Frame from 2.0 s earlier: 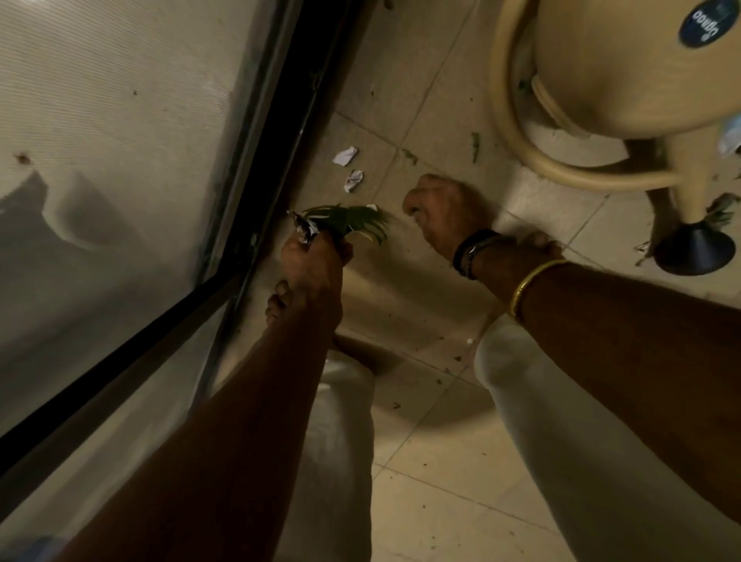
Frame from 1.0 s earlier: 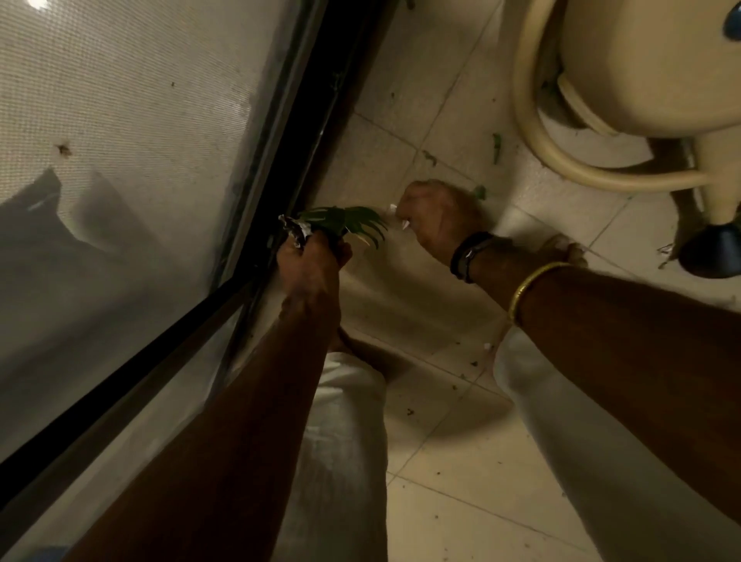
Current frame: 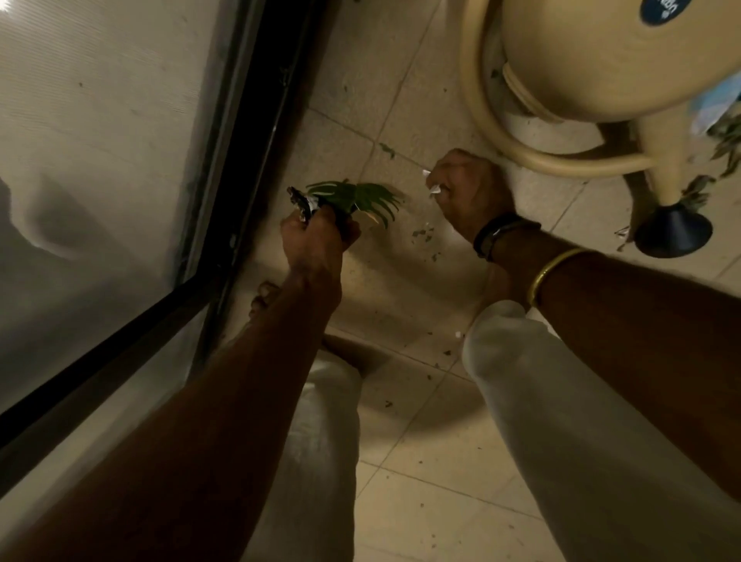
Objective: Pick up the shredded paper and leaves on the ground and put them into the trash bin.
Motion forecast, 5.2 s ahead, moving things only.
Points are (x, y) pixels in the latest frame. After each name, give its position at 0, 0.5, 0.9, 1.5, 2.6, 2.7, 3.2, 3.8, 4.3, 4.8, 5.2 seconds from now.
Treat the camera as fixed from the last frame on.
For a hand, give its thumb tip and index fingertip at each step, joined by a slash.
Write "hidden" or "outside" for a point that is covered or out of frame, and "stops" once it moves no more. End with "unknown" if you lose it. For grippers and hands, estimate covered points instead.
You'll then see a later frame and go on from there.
green leaf sprig bunched with paper scraps: (347, 200) (358, 206) hidden hidden outside outside outside hidden hidden hidden hidden
small crumpled white paper scraps: (433, 183) (642, 146) hidden hidden outside outside outside hidden hidden hidden hidden
left hand: (333, 213)/(337, 205) (326, 225)/(351, 212) unknown
right hand: (435, 183)/(432, 187) (542, 170)/(548, 169) unknown

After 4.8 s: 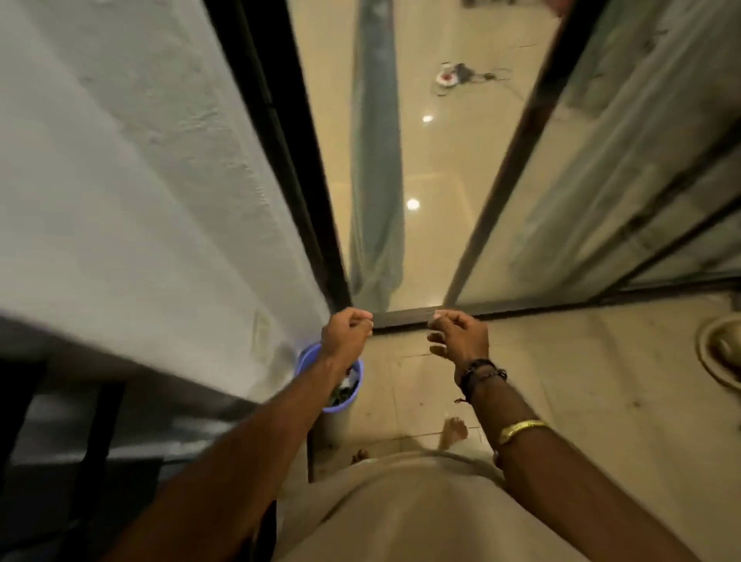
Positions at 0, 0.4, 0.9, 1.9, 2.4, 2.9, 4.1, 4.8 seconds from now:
beige watering can: (725, 348) (725, 348) (725, 348) (725, 348) (725, 348) outside outside outside
left hand: (371, 326)/(373, 324) (585, 344)/(592, 346) outside outside outside outside outside outside
right hand: (437, 318)/(433, 319) (641, 366)/(637, 363) outside outside outside outside outside outside

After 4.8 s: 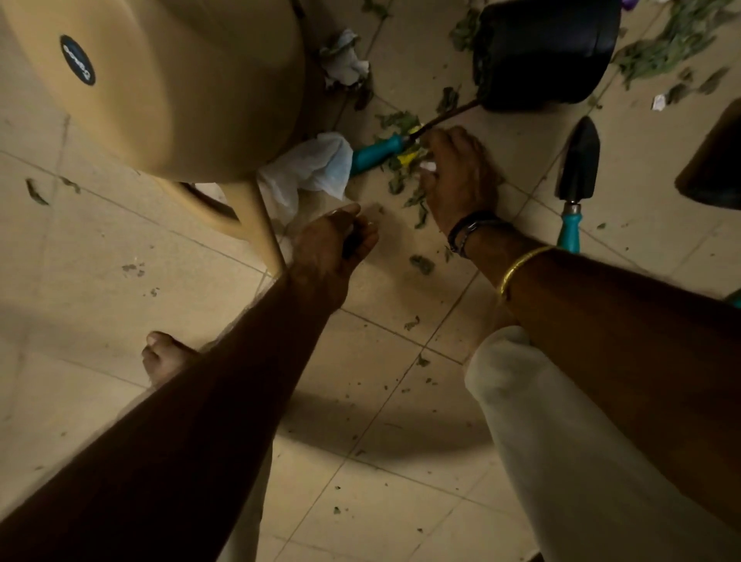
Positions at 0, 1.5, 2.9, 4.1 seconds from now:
teal-handled weeder with a bent shaft: (386, 148) (452, 170) (462, 196) (462, 196)
crumpled white tissue: (308, 170) (308, 170) (308, 170) (382, 292)
handful of dry leaves with white and yellow scraps: (352, 229) (338, 211) (320, 235) (323, 276)
left hand: (358, 217)/(362, 212) (352, 199)/(351, 194) (331, 231)/(340, 223) (329, 267)/(330, 266)
right hand: (427, 169)/(426, 137) (483, 169)/(464, 154) (340, 232)/(321, 191) (422, 247)/(432, 218)

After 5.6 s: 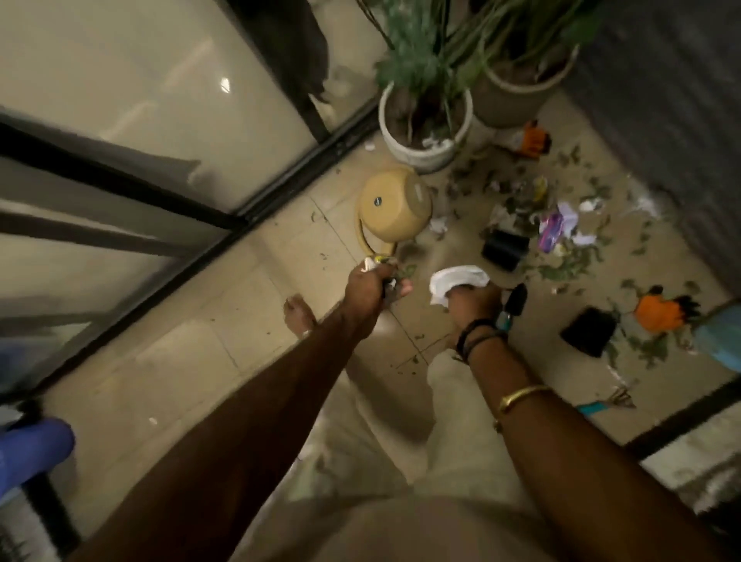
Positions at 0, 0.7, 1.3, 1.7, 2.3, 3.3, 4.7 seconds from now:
crumpled white tissue: (456, 280) (102, 499) outside outside outside outside hidden
handful of dry leaves with white and yellow scraps: (382, 276) (95, 516) outside outside outside hidden hidden
left hand: (392, 268)/(396, 266) (80, 505)/(76, 506) outside outside outside outside outside
right hand: (451, 287)/(460, 280) (138, 472)/(128, 474) outside unknown

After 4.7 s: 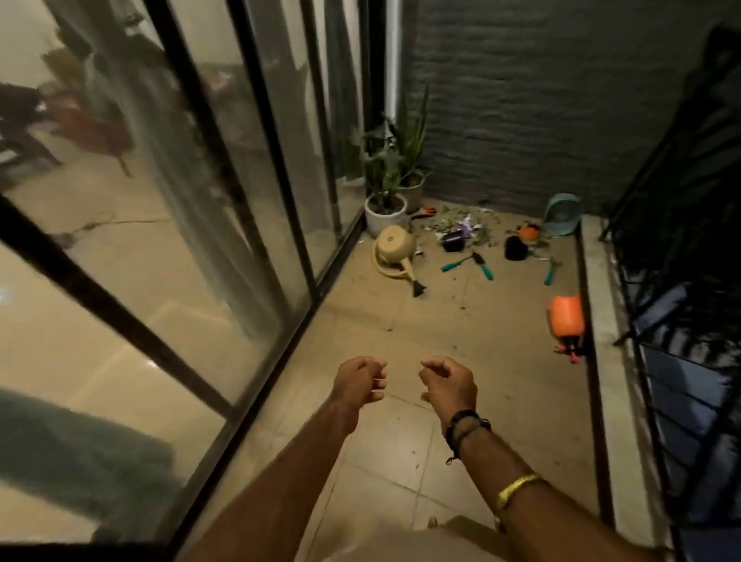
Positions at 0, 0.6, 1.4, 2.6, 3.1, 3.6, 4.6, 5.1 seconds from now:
small black plastic pot: (515, 248) (515, 248) (515, 248) (518, 241) (495, 244) (506, 264) stops
handful of dry leaves with white paper strips: hidden hidden hidden (520, 259) (520, 259) (520, 259) (496, 245) (509, 249)
left hand: (380, 369)/(387, 368) (484, 266)/(490, 270) (544, 180)/(548, 183) (526, 219)/(526, 223) (521, 228)/(523, 230) (518, 229)/(519, 233) (506, 229)/(510, 228) (514, 230)/(517, 230)
right hand: (424, 370)/(420, 364) (521, 281)/(520, 276) (572, 189)/(573, 187) (527, 232)/(529, 235) (519, 241)/(521, 241) (528, 256)/(532, 255) (514, 254)/(518, 247) (524, 240)/(522, 239)

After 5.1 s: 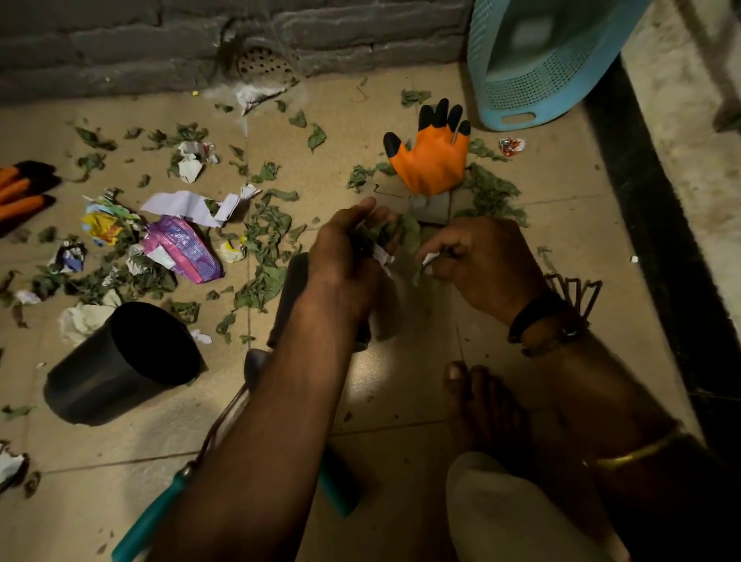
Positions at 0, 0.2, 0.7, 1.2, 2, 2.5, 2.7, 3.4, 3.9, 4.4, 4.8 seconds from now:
handful of dry leaves with white paper strips: (382, 238) (419, 247) (420, 236) (394, 210) (408, 216) (436, 199) (424, 203) (366, 190) hidden hidden hidden
small red and white wrapper: (512, 146) (512, 146) (512, 146) (512, 146) (512, 146) (512, 146) (504, 154) (473, 189) hidden hidden hidden
left hand: (369, 213)/(383, 204) (416, 214)/(442, 217) (437, 186)/(454, 184) (390, 146)/(411, 150) (412, 141)/(438, 150) (449, 153)/(472, 155) (418, 157)/(441, 156) (348, 128)/(369, 118) unknown
right hand: (429, 262)/(421, 258) (421, 235)/(413, 230) (436, 203)/(432, 198) (478, 173)/(478, 152) (502, 199)/(494, 196) (457, 177)/(444, 172) (463, 143)/(460, 134) (472, 180)/(472, 182) unknown

